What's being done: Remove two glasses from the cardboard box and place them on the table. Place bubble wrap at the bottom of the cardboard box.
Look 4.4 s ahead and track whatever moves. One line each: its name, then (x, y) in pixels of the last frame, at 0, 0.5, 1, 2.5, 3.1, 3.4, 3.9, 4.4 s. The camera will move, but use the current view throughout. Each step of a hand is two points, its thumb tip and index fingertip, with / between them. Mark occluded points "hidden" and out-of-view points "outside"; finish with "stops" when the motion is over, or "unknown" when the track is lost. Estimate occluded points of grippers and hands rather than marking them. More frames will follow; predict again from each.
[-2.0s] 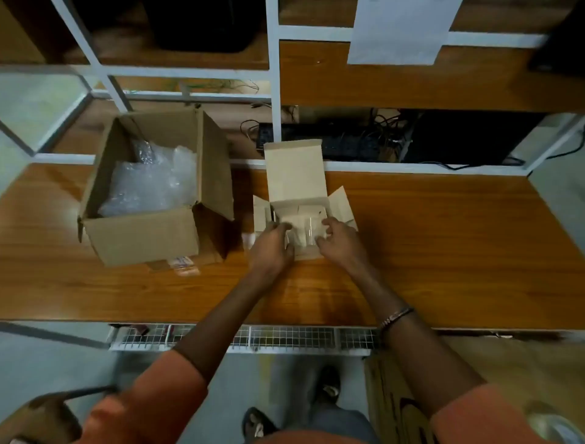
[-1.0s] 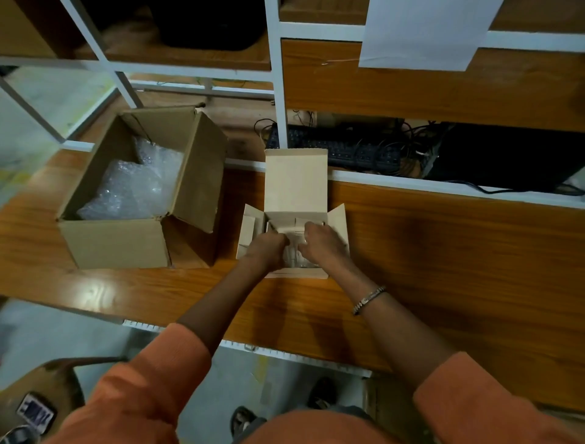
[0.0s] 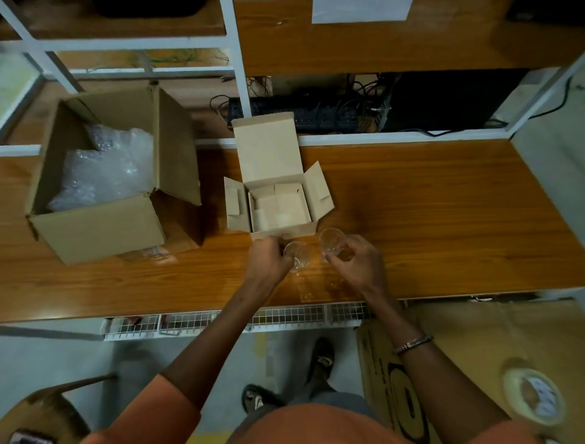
bubble wrap sheet: (99, 179) (99, 179) (99, 179) (223, 98) (270, 166) (272, 163) (276, 179) (273, 203)
left hand: (292, 248)/(286, 247) (297, 249)/(292, 249) (242, 208)/(235, 198) (189, 72)/(174, 58) (254, 150)/(251, 149) (263, 158)/(262, 158) (261, 180)/(255, 178) (262, 197)/(250, 182)
right hand: (325, 257)/(335, 252) (328, 261)/(339, 255) (264, 214)/(275, 216) (227, 61)/(220, 58) (294, 154)/(282, 136) (295, 162)/(284, 143) (290, 174)/(291, 153) (281, 205)/(271, 182)

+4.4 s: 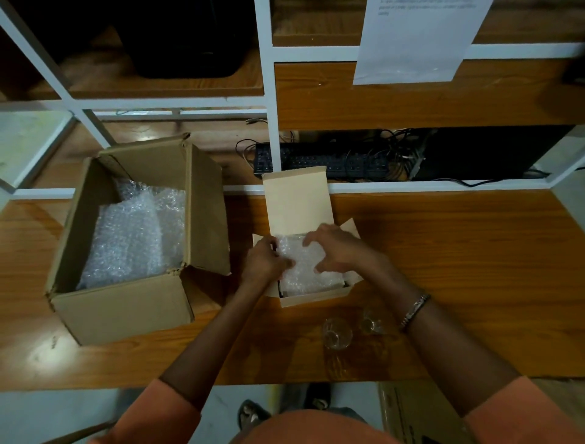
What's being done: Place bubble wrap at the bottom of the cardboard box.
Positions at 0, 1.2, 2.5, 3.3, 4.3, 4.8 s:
bubble wrap sheet: (122, 242) (122, 242) (122, 242) (128, 238) (256, 181) (283, 220)
left hand: (294, 261)/(281, 242) (297, 281)/(292, 265) (311, 309)/(313, 302) (121, 276)/(97, 271) (217, 249)/(186, 194) (268, 233)/(272, 196)
right hand: (314, 270)/(303, 242) (326, 267)/(317, 266) (329, 294)/(320, 290) (130, 252)/(153, 230) (286, 187)/(290, 171) (349, 237)/(358, 231)

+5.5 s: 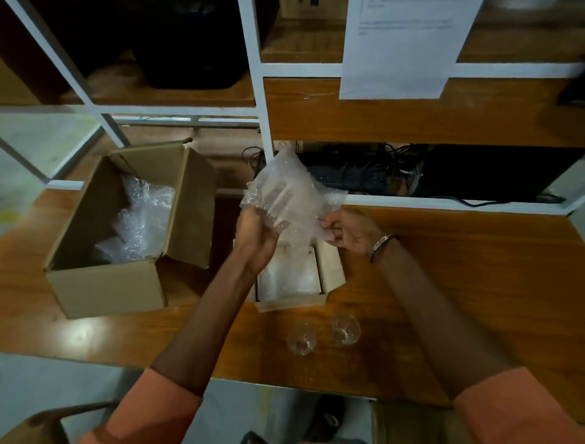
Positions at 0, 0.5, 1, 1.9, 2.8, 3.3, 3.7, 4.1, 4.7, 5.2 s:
bubble wrap sheet: (292, 195) (261, 206) (254, 193) (295, 229) (272, 231) (269, 229) (279, 268) (286, 274) stops
left hand: (267, 196)/(273, 184) (225, 205)/(255, 195) (219, 193)/(249, 182) (278, 224)/(271, 225) (259, 203)/(284, 214) (266, 223)/(268, 221) (269, 245)/(261, 221) (270, 276)/(272, 246) (268, 281)/(275, 257) (276, 286)/(277, 258)
right hand: (322, 227)/(318, 220) (306, 225)/(304, 217) (290, 211)/(288, 210) (318, 210)/(321, 197) (270, 211)/(273, 214) (285, 247)/(293, 230) (300, 274)/(299, 259) (305, 270)/(293, 253) (307, 270)/(298, 259) (311, 273)/(296, 263)

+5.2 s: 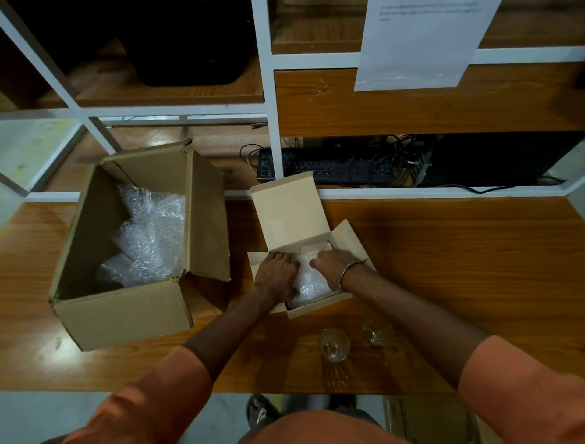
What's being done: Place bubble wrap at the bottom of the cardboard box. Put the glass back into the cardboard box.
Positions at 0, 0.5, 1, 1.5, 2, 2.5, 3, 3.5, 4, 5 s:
small clear glass: (334, 345) (334, 345) (334, 345) (334, 345) (333, 347) (314, 301) (303, 272) (305, 283) (303, 276) (298, 280)
small clear glass: (377, 331) (377, 331) (377, 331) (377, 331) (378, 329) (362, 291) (339, 260) (330, 278) (329, 281) (330, 284)
left hand: (297, 291)/(294, 261) (288, 288)/(284, 276) (302, 283)/(300, 260) (313, 288)/(308, 267) (344, 374)/(339, 315) (339, 316)/(319, 286) (311, 290)/(303, 259) (322, 290)/(302, 270) (314, 275)/(299, 258) (312, 286)/(298, 269)
right hand: (333, 275)/(315, 264) (334, 263)/(327, 262) (324, 271)/(320, 264) (322, 278)/(313, 264) (387, 357)/(362, 317) (364, 312)/(352, 288) (323, 251)/(339, 248) (306, 264)/(321, 254) (312, 263)/(322, 248) (313, 262)/(324, 257)

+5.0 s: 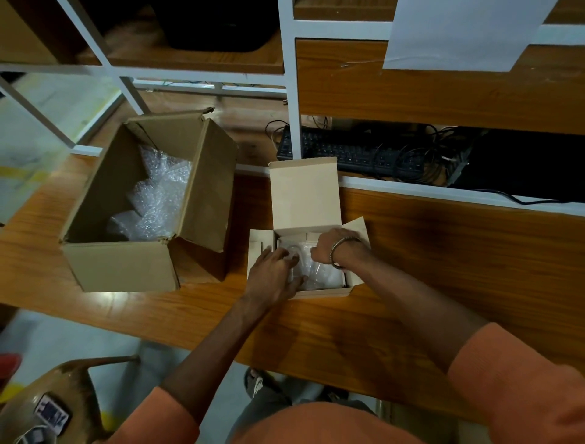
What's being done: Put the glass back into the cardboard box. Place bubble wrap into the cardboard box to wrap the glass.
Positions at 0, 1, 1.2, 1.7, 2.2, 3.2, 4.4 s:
bubble wrap sheet: (158, 200) (158, 200) (158, 200) (172, 201) (190, 160) (304, 268) (297, 216)
left hand: (306, 273)/(297, 253) (278, 216)/(274, 204) (197, 180)/(200, 172) (172, 219)/(160, 202) (170, 170)/(155, 138) (283, 217)/(290, 216) (283, 197)/(285, 201)
right hand: (313, 249)/(327, 246) (268, 193)/(288, 205) (200, 159)/(207, 165) (169, 198)/(165, 181) (204, 124)/(197, 130) (318, 175)/(324, 202) (310, 187)/(313, 178)

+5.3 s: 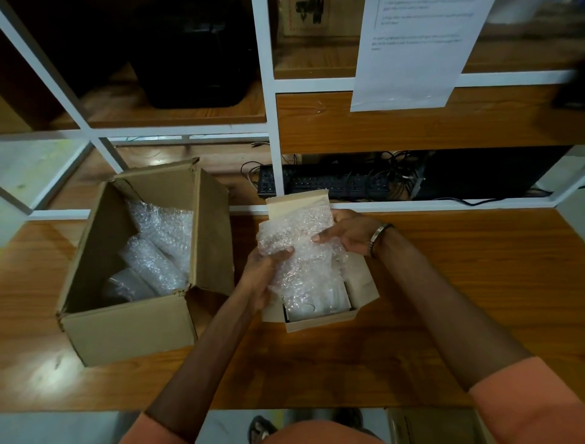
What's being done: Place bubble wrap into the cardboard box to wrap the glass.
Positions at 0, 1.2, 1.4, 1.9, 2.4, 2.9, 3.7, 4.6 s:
bubble wrap sheet: (303, 254) (312, 251) (311, 253) (321, 278) (312, 285) (310, 288) stops
left hand: (295, 252)/(290, 242) (298, 254)/(288, 245) (295, 259)/(288, 252) (305, 282)/(302, 273) (307, 287)/(301, 271) (300, 295)/(302, 272) (298, 307)/(296, 280) (295, 310)/(296, 283)
right hand: (315, 244)/(308, 227) (326, 247)/(324, 232) (327, 249)/(325, 238) (338, 275)/(323, 252) (312, 290)/(308, 281) (317, 291)/(310, 269) (318, 308)/(308, 265) (314, 306)/(307, 275)

